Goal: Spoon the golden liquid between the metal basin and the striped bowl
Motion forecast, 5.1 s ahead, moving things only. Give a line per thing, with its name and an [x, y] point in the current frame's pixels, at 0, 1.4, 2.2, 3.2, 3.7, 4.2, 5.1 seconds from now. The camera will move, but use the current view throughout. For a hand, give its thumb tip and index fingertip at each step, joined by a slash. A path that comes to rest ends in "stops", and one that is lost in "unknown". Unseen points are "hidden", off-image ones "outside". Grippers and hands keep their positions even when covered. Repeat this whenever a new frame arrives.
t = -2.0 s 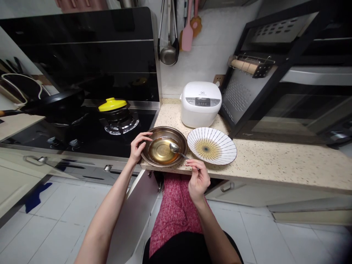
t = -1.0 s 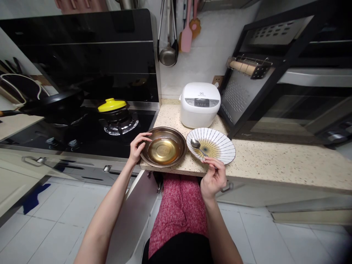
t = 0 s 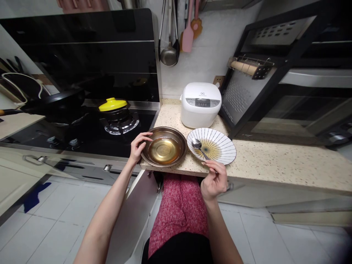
metal spoon: [201, 150] [174, 155] [174, 154] [183, 151] [196, 149] [201, 150] [202, 149]
right hand: [211, 169]/[206, 165] [187, 164]/[181, 166] [185, 165]/[180, 166] [201, 167]/[194, 167] [214, 165]/[207, 164] [207, 164]/[203, 162] [205, 166]/[201, 162]

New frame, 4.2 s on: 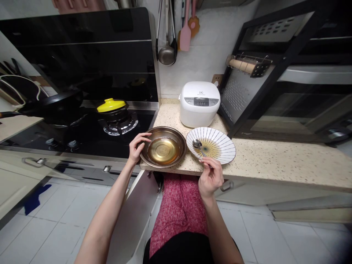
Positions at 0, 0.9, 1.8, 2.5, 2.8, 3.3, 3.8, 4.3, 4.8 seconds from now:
metal spoon: [200, 150] [201, 149] [176, 155] [174, 155] [173, 155] [174, 154] [178, 153] [190, 150] [200, 149]
right hand: [206, 163]/[202, 162] [205, 165]/[200, 162] [188, 165]/[183, 166] [185, 164]/[180, 165] [184, 164]/[179, 165] [187, 164]/[182, 166] [195, 166]/[189, 166] [208, 166]/[204, 166] [214, 164]/[210, 163]

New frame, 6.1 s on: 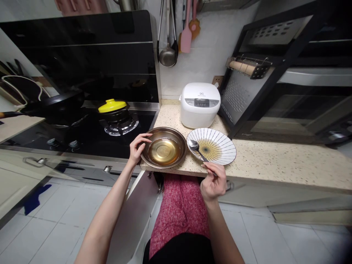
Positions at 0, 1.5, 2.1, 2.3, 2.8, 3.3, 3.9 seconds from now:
metal spoon: [199, 151] [173, 155] [172, 154] [172, 154] [174, 155] [180, 152] [195, 148]
right hand: [208, 170]/[206, 166] [184, 164]/[179, 164] [185, 165]/[180, 166] [185, 165]/[180, 166] [188, 166]/[183, 167] [195, 166]/[190, 166] [210, 164]/[205, 162]

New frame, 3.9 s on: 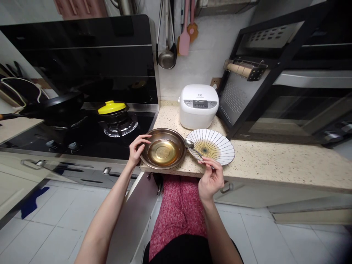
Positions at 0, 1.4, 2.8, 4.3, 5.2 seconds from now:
metal spoon: [194, 149] [183, 152] [174, 157] [179, 154] [200, 149]
right hand: [208, 165]/[204, 163] [198, 169]/[193, 167] [185, 165]/[180, 166] [195, 166]/[190, 167] [210, 164]/[205, 162]

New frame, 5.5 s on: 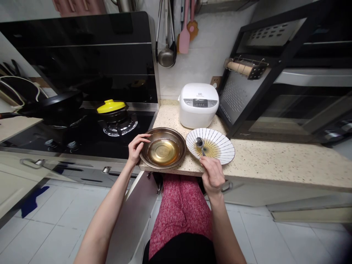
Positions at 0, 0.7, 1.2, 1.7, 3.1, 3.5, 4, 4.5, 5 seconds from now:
metal spoon: [202, 148] [195, 151] [177, 156] [175, 157] [177, 153] [182, 153] [195, 149] [198, 152] [200, 154]
right hand: [207, 166]/[198, 159] [210, 170]/[207, 167] [189, 167]/[184, 166] [186, 166]/[181, 166] [191, 165]/[186, 165] [197, 166]/[192, 165] [211, 165]/[208, 163] [215, 163]/[213, 160] [212, 164]/[210, 161]

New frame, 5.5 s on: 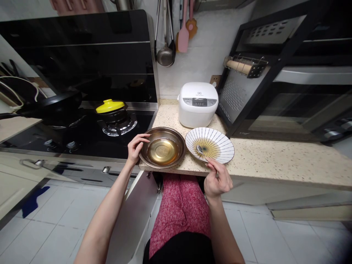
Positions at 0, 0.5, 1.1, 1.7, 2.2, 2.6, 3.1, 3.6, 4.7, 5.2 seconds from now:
metal spoon: [202, 155] [202, 150] [176, 155] [174, 155] [175, 152] [181, 151] [195, 148] [198, 149] [177, 154] [175, 155]
right hand: [210, 163]/[207, 160] [207, 165]/[204, 161] [183, 168]/[178, 166] [181, 165]/[176, 164] [187, 165]/[182, 165] [196, 166]/[190, 165] [207, 165]/[202, 163] [206, 165]/[198, 160] [190, 168]/[181, 166] [185, 166]/[177, 164]

